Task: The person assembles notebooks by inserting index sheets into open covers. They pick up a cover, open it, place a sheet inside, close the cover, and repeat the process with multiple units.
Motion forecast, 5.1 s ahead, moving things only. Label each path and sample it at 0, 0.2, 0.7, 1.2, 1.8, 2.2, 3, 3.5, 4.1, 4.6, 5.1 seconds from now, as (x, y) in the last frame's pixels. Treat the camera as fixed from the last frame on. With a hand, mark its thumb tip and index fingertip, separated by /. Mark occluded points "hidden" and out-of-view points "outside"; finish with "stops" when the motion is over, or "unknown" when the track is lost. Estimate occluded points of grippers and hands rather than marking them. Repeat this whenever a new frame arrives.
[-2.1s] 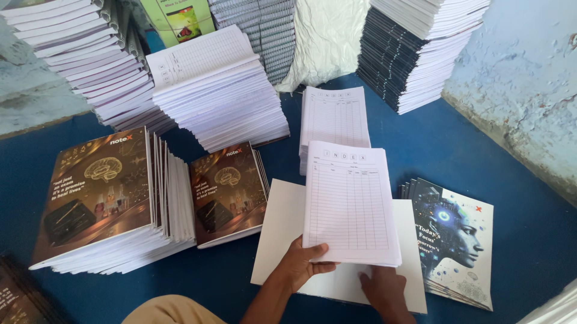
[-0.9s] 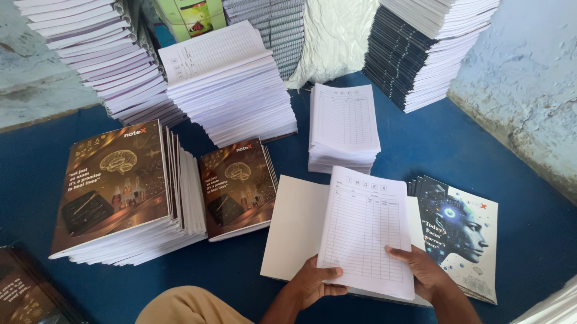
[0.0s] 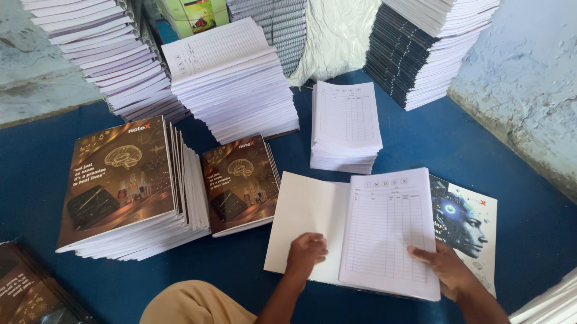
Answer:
brown noteX notebook cover: (316, 229) (316, 230) (312, 227) (313, 224) (316, 220) (327, 220) (358, 225) (368, 227) (362, 228) (358, 229) (355, 232)
left hand: (323, 241)/(325, 237) (302, 225)/(299, 220) (279, 239)/(260, 234) (282, 236)/(284, 227) (297, 233)/(301, 224) (303, 222)/(320, 229) (329, 237)/(335, 238) (318, 233)/(323, 227) (316, 230)/(322, 225) (323, 232)/(329, 234) (326, 237)/(329, 232)
right hand: (408, 250)/(410, 245) (411, 252)/(412, 247) (407, 252)/(409, 246) (403, 251)/(404, 247) (399, 250)/(401, 247) (398, 248)/(399, 246) (391, 249)/(388, 243) (397, 249)/(392, 244) (393, 255)/(388, 248) (389, 256)/(385, 249) (390, 259)/(385, 249)

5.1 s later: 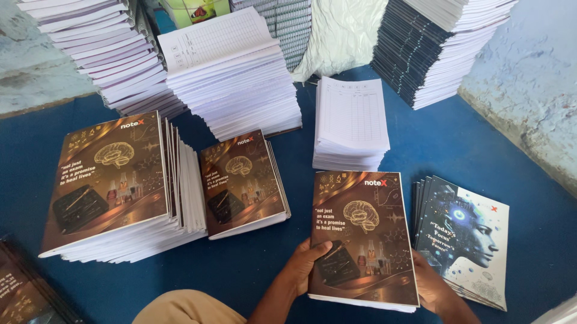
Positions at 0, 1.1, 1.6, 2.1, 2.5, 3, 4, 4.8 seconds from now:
brown noteX notebook cover: (361, 238) (361, 238) (361, 241) (364, 237) (372, 228) (371, 230) (320, 218) (287, 196)
left hand: (331, 243)/(333, 238) (332, 243)/(335, 239) (327, 237)/(334, 236) (318, 232)/(338, 239) (298, 245)/(336, 245) (343, 265)/(341, 265) (310, 264)/(311, 259) (280, 242)/(283, 240)
right hand: (395, 265)/(390, 255) (388, 246)/(389, 236) (388, 249)/(387, 237) (393, 246)/(391, 233) (399, 239)/(399, 231) (398, 240)/(397, 232) (386, 241)/(380, 243) (375, 250)/(384, 250)

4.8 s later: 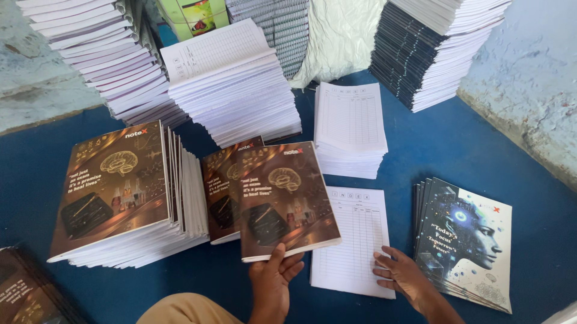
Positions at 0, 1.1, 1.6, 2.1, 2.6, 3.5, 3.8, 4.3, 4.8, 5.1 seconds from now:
brown noteX notebook cover: (287, 200) (247, 188) stops
left hand: (280, 245)/(284, 243) (247, 221)/(246, 222) (246, 225)/(240, 227) (246, 226)/(246, 236) (246, 224)/(250, 239) (321, 243)/(318, 237) stops
right hand: (376, 252)/(386, 252) (376, 253)/(387, 254) (374, 254)/(388, 253) (373, 255)/(387, 253) (372, 255)/(385, 252) (379, 254)/(386, 248) (396, 248)/(407, 235) (404, 259)/(441, 245) (406, 266)/(434, 255) (403, 262)/(429, 256)

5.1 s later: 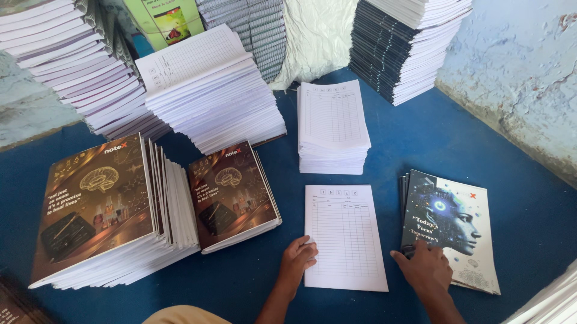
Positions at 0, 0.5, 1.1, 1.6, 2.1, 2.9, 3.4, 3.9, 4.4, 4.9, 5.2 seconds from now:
blue and white robot-face notebook cover: (447, 226) (435, 229) (406, 227) (387, 232) (380, 231) (378, 231) (378, 231) (381, 233) (383, 226) (382, 222) (373, 220)
left hand: (311, 246)/(308, 239) (312, 246)/(309, 238) (321, 249)/(321, 240) (342, 265)/(339, 250) (339, 263)/(345, 256) (343, 272)/(341, 257) (342, 273)/(340, 258) (342, 272)/(342, 258) (344, 267)/(336, 254) (345, 271)/(344, 259) (352, 265)/(346, 251)
right hand: (392, 256)/(418, 248) (392, 256)/(406, 253) (367, 263)/(380, 260) (351, 270)/(361, 264) (349, 269)/(357, 266) (390, 247)/(400, 239) (407, 247)/(421, 236) (419, 237)/(428, 232) (422, 229)/(419, 231) (418, 222)/(415, 224) (400, 224)/(397, 227)

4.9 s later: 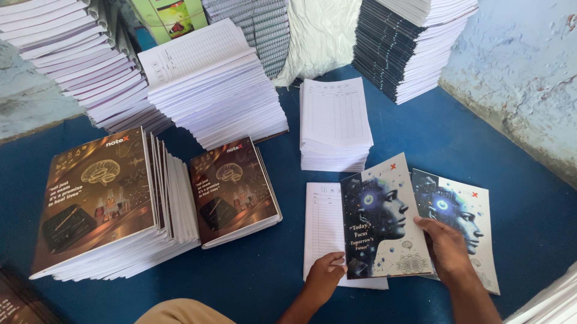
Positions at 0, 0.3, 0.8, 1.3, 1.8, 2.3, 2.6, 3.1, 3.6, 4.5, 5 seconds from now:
blue and white robot-face notebook cover: (382, 221) (374, 219) (362, 219) (358, 215) (359, 217) (347, 223) (339, 226) (339, 228) (342, 233) (347, 233) (348, 237)
left hand: (345, 269)/(343, 257) (351, 263)/(346, 249) (361, 254)/(356, 244) (386, 256)/(364, 228) (373, 255)/(353, 226) (328, 244)/(316, 218) (306, 242)/(295, 216) (294, 247)/(281, 212) (283, 252)/(273, 219) (291, 255)/(272, 230) (292, 261)/(274, 233)
right hand: (419, 221)/(415, 223) (400, 223)/(397, 226) (380, 225)/(372, 230) (376, 224)/(367, 230) (376, 225)/(368, 232) (380, 224)/(374, 228) (389, 224)/(383, 227) (401, 227)/(396, 228) (421, 236)/(423, 243) (427, 245)/(437, 241) (407, 255)/(419, 232)

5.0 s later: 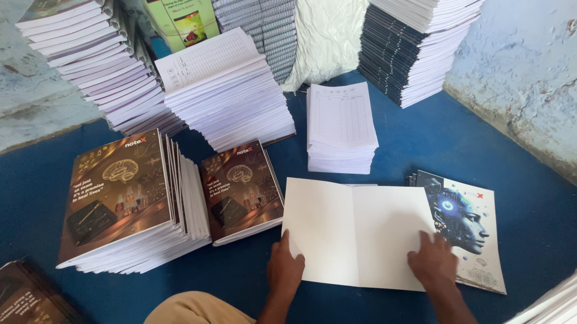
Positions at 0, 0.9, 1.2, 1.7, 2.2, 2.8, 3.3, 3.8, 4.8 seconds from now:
left hand: (301, 257)/(283, 230) (300, 259)/(283, 232) (301, 258)/(285, 231) (303, 255)/(284, 232) (301, 233)/(292, 221) (302, 156)/(302, 158) (305, 139)/(305, 143) (310, 131)/(297, 136) (310, 141)/(300, 139)
right hand: (413, 253)/(425, 231) (378, 267)/(393, 236) (382, 267)/(394, 237) (383, 265)/(394, 236) stops

